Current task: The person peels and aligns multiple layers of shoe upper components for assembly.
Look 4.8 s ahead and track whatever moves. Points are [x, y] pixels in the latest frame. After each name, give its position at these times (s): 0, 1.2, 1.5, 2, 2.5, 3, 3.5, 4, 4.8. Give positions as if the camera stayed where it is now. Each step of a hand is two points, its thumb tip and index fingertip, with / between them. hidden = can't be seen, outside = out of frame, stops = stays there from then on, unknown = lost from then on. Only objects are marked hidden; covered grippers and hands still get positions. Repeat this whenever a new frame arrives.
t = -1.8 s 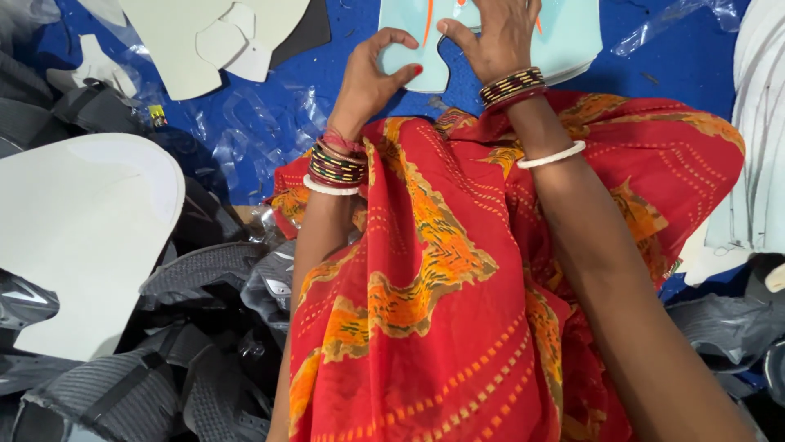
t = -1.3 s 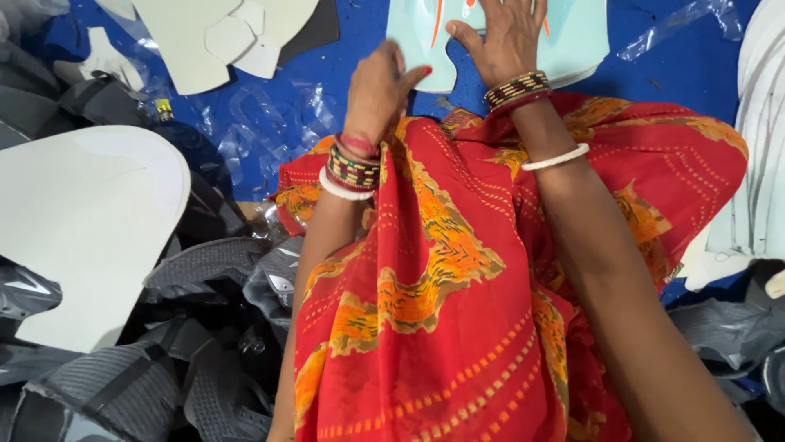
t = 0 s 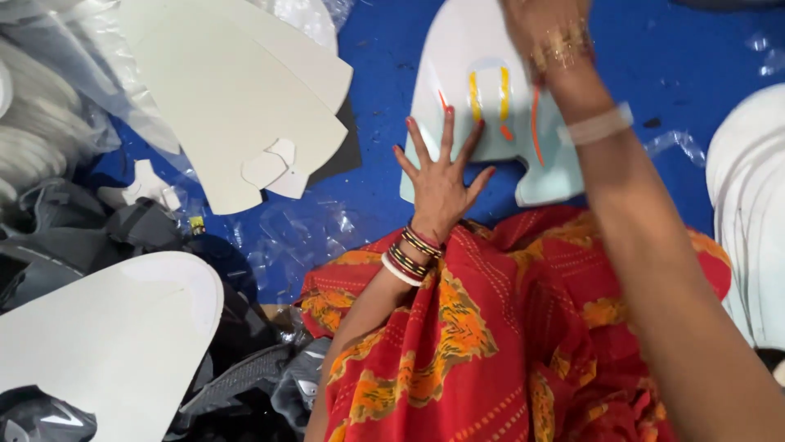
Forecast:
cream shoe lining sheet: [227, 98] [264, 104] [255, 99] [500, 82] [462, 71] [435, 73] stops
light blue shoe upper with orange and yellow stripes: [770, 209] [770, 209] [770, 209] [770, 209] [770, 209] outside outside outside [519, 113]
left hand: [494, 169]/[481, 122] [243, 168]/[201, 171] [214, 151]/[184, 128] [441, 118]/[429, 88] [485, 151]/[431, 96] [480, 146]/[455, 93] [749, 252]/outside [760, 206]/[779, 171] [502, 218]/[503, 164]
right hand: [487, 52]/outside [504, 145]/[517, 101] [590, 185]/[590, 165] [590, 114]/[610, 86] [748, 145]/outside outside outside outside [508, 225]/[526, 211]

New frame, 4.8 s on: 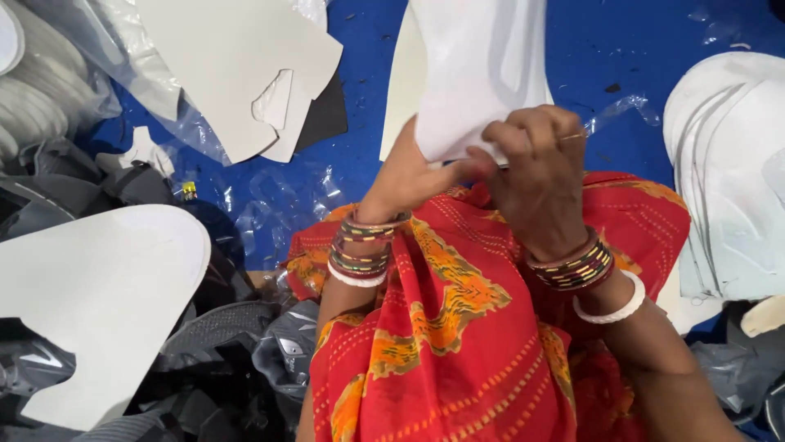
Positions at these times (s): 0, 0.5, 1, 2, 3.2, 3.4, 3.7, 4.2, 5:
light blue shoe upper with orange and yellow stripes: [485, 55] [491, 63] [479, 72] [276, 86] [489, 55] [487, 64] [471, 72] stops
left hand: [467, 144]/[469, 97] [459, 137]/[462, 117] [462, 144]/[465, 126] [217, 146]/[188, 138] [406, 83]/[392, 35] [421, 72]/[411, 40] [433, 93]/[403, 45] [433, 96]/[407, 57] [436, 99]/[404, 71]
right hand: [473, 152]/[488, 133] [493, 128]/[518, 102] [498, 121]/[513, 108] outside/[517, 9] [569, 54]/[578, 30] [536, 69]/[548, 40] [516, 70]/[523, 51] [518, 71]/[522, 56] unknown

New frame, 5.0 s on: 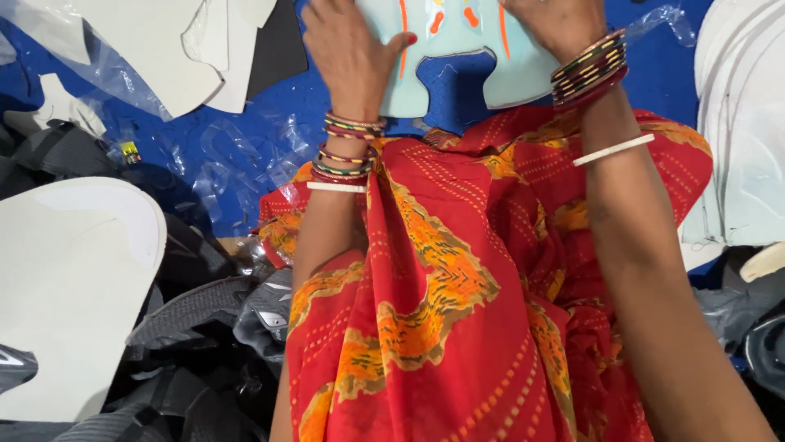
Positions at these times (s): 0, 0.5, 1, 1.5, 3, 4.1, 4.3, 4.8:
left hand: [411, 41]/[368, 6] [444, 77]/[495, 35] [463, 83]/[502, 38] [500, 89]/[502, 34] [456, 70]/[423, 12] [462, 67]/[442, 2] [459, 66]/outside [167, 59]/[104, 65]

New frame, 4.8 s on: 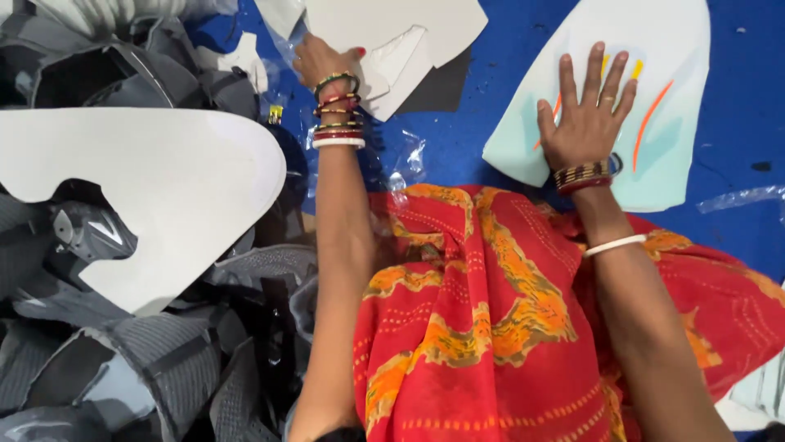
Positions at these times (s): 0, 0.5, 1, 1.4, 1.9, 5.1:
cream shoe lining sheet: [380, 18] [632, 63] [653, 74] [637, 74] stops
left hand: [358, 46]/[312, 30] [531, 30]/outside [592, 141]/[590, 46] [607, 133]/[593, 47] [593, 112]/[595, 42] outside
right hand: [540, 93]/[567, 46] [782, 88]/outside [737, 143]/outside outside outside unknown

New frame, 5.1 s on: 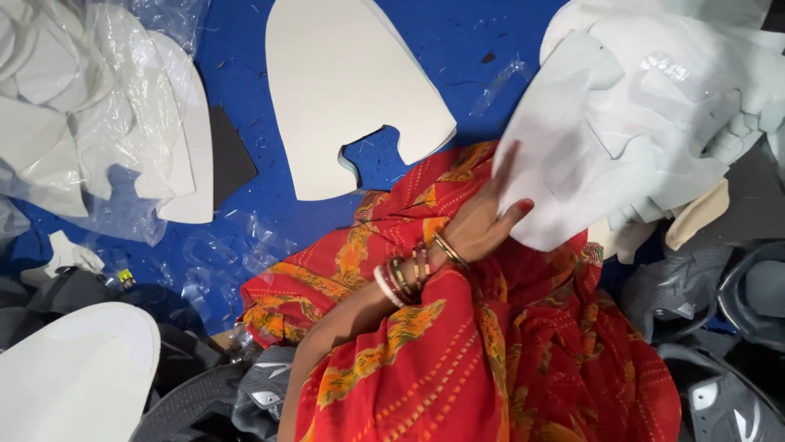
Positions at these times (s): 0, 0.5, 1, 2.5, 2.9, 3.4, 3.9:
light blue shoe upper with orange and yellow stripes: hidden [330, 127] [280, 125] [269, 140] [269, 141] [269, 142] [249, 147]
pale white-backed shoe upper: [583, 147] [527, 149] stops
left hand: [530, 200]/[513, 144] [272, 152]/[324, 112] [295, 155]/[303, 141] [303, 176]/[301, 154] [299, 178]/[292, 146] [298, 178]/[297, 154] [263, 185]/[268, 169]

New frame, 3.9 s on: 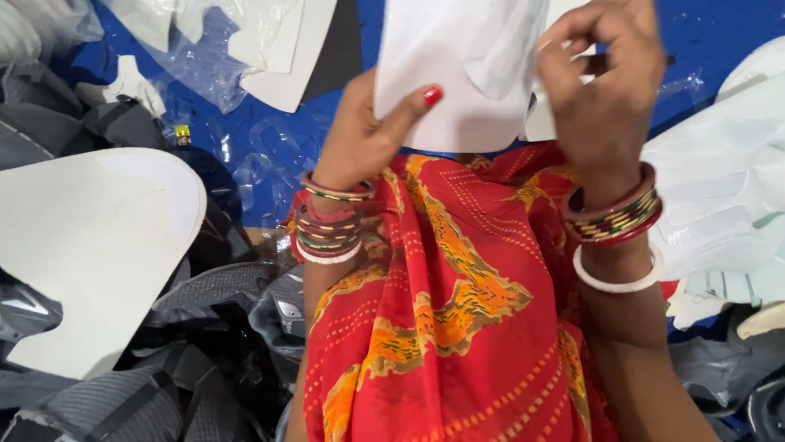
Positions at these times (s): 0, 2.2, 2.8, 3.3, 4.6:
light blue shoe upper with orange and yellow stripes: [464, 43] hidden [525, 28] [511, 39] [512, 41]
left hand: [431, 96]/[437, 80] [475, 85]/[426, 2] [449, 39]/outside [464, 72]/[430, 9] [498, 96]/[547, 63]

